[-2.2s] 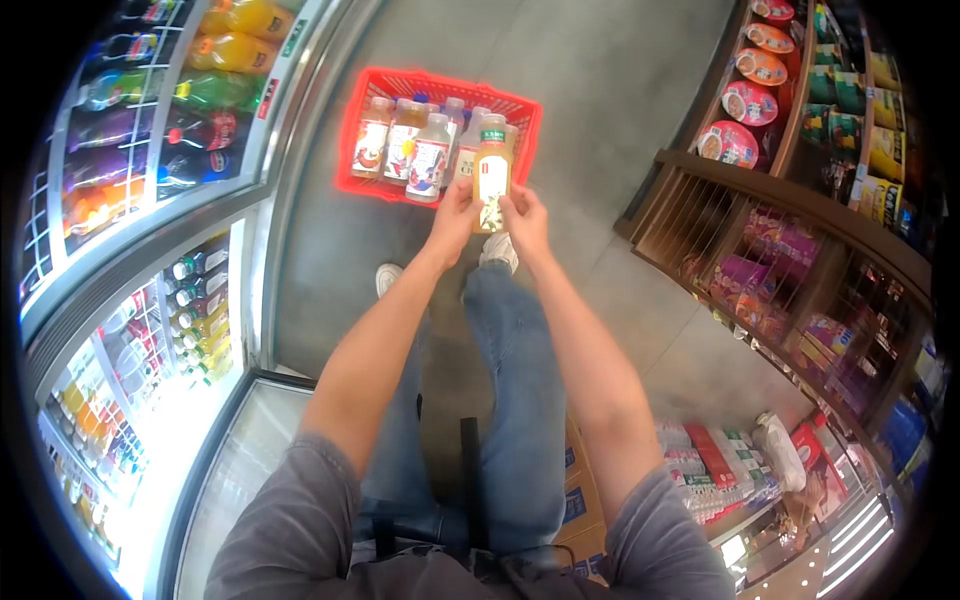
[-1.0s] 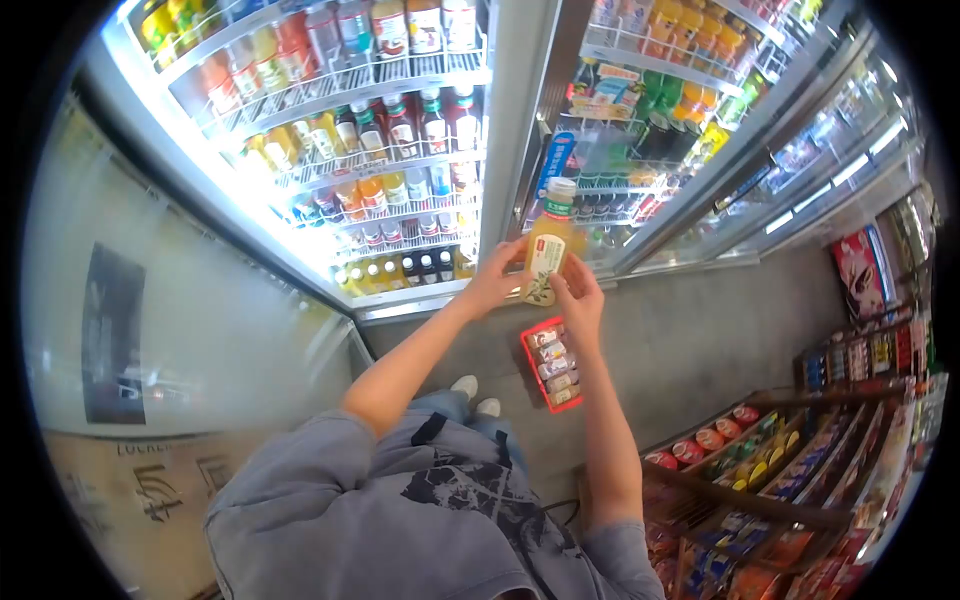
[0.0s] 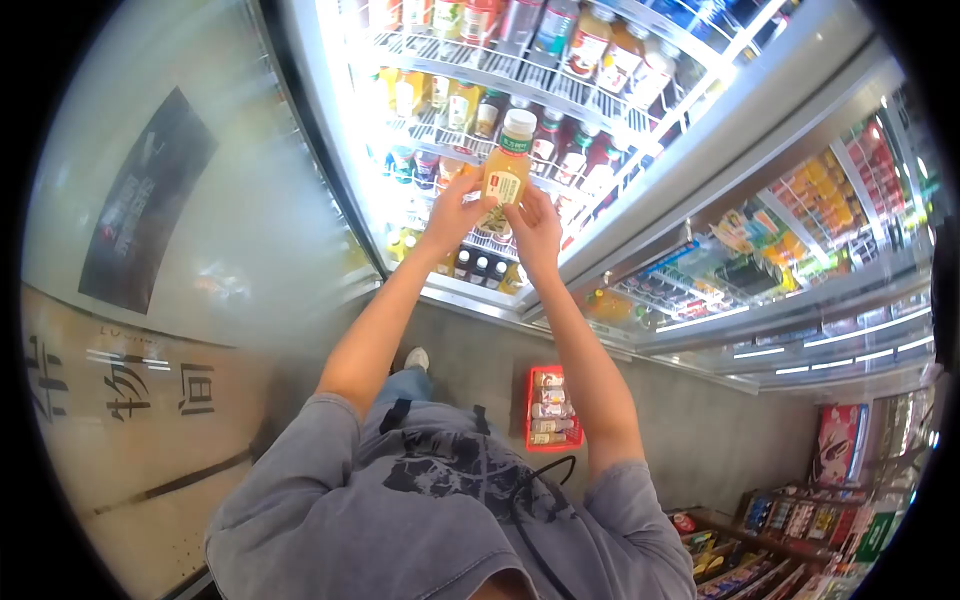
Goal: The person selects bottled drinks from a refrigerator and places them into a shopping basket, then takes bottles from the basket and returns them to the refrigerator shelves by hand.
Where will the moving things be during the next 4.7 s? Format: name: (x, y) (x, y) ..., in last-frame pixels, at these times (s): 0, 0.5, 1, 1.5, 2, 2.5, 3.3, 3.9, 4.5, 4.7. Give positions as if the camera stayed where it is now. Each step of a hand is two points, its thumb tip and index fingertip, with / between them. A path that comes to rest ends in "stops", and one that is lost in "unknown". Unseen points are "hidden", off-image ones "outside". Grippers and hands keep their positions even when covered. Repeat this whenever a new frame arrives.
yellow tea bottle with green neck band: (507, 169) (402, 109) (370, 90) (388, 84) (397, 86) (397, 91) hidden hidden hidden hidden
left hand: (496, 201)/(488, 167) (397, 132)/(385, 107) (370, 112)/(358, 94) (389, 94)/(374, 75) (392, 95)/(388, 83) (390, 107)/(380, 97) (603, 266)/(608, 257) (668, 391)/(675, 384) (617, 407)/(620, 401) (602, 408)/(604, 402)
right hand: (508, 207)/(522, 183) (411, 136)/(419, 105) (380, 110)/(387, 82) (396, 102)/(406, 81) (400, 100)/(408, 84) (406, 108)/(418, 93) (627, 315)/(642, 303) (673, 475)/(678, 471) (623, 460)/(624, 459) (608, 454)/(607, 454)

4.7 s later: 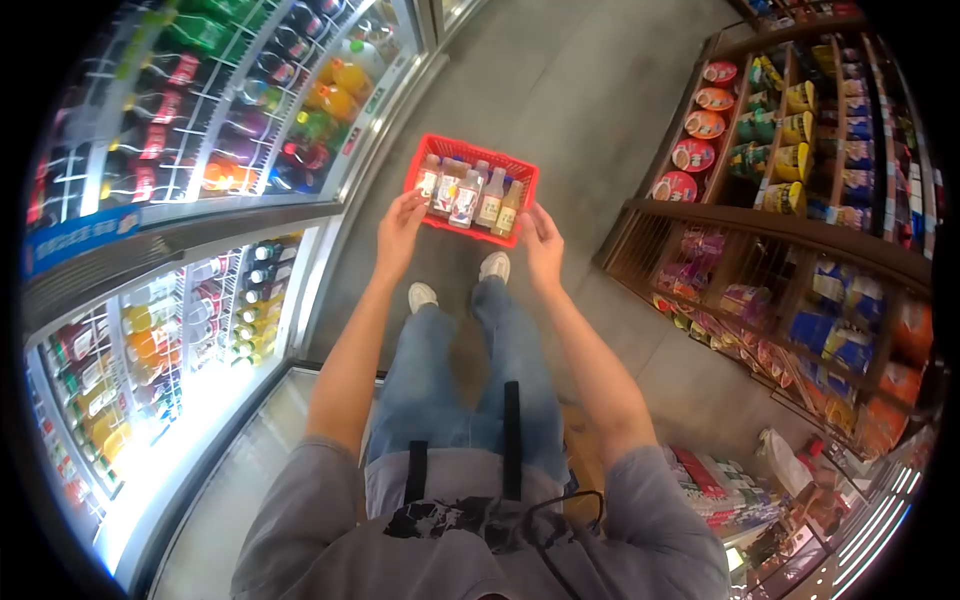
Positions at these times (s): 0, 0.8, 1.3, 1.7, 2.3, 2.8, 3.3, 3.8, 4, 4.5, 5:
cloudy white drink bottle with red and white label: (466, 198) (466, 198) (467, 196) (473, 203) (467, 217) (379, 223) (119, 405) hidden hidden hidden hidden
left hand: (423, 209)/(420, 194) (454, 209)/(448, 202) (459, 209)/(453, 203) (466, 214)/(464, 211) (459, 240)/(452, 227) (366, 302)/(354, 264) (169, 473)/(143, 421) unknown
right hand: (524, 217)/(531, 204) (475, 210)/(487, 203) (461, 208)/(468, 196) (471, 216)/(479, 208) (470, 240)/(482, 215) (386, 298)/(412, 225) (172, 482)/(132, 384) unknown

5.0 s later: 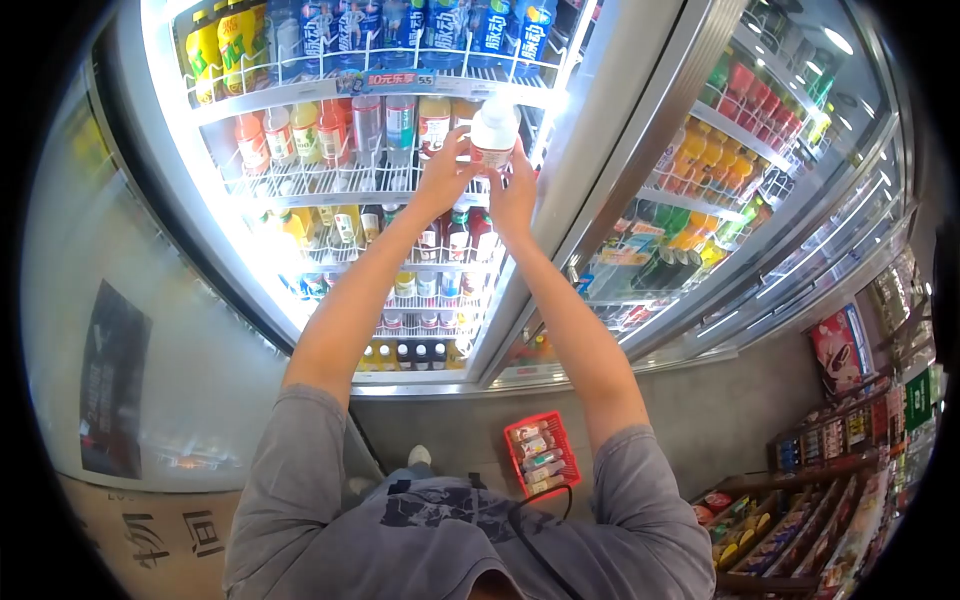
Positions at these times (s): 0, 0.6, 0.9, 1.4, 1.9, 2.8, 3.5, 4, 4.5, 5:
cloudy white drink bottle with red and white label: (492, 138) (508, 133) (507, 137) (505, 140) (506, 141) (551, 177) hidden hidden hidden hidden
left hand: (479, 168)/(469, 132) (500, 153)/(488, 122) (500, 155)/(491, 129) (497, 160)/(490, 146) (491, 168)/(492, 135) (656, 337)/(666, 318) (600, 435)/(606, 425) (545, 465)/(546, 458) (533, 451)/(532, 444) (530, 444)/(527, 441)
right hand: (493, 171)/(518, 136) (506, 159)/(528, 136) (503, 161)/(521, 143) (501, 166)/(526, 143) (493, 167)/(529, 144) (700, 371)/(709, 354) (644, 479)/(648, 476) (584, 486)/(585, 486) (554, 465)/(556, 467) (535, 447)/(536, 450)

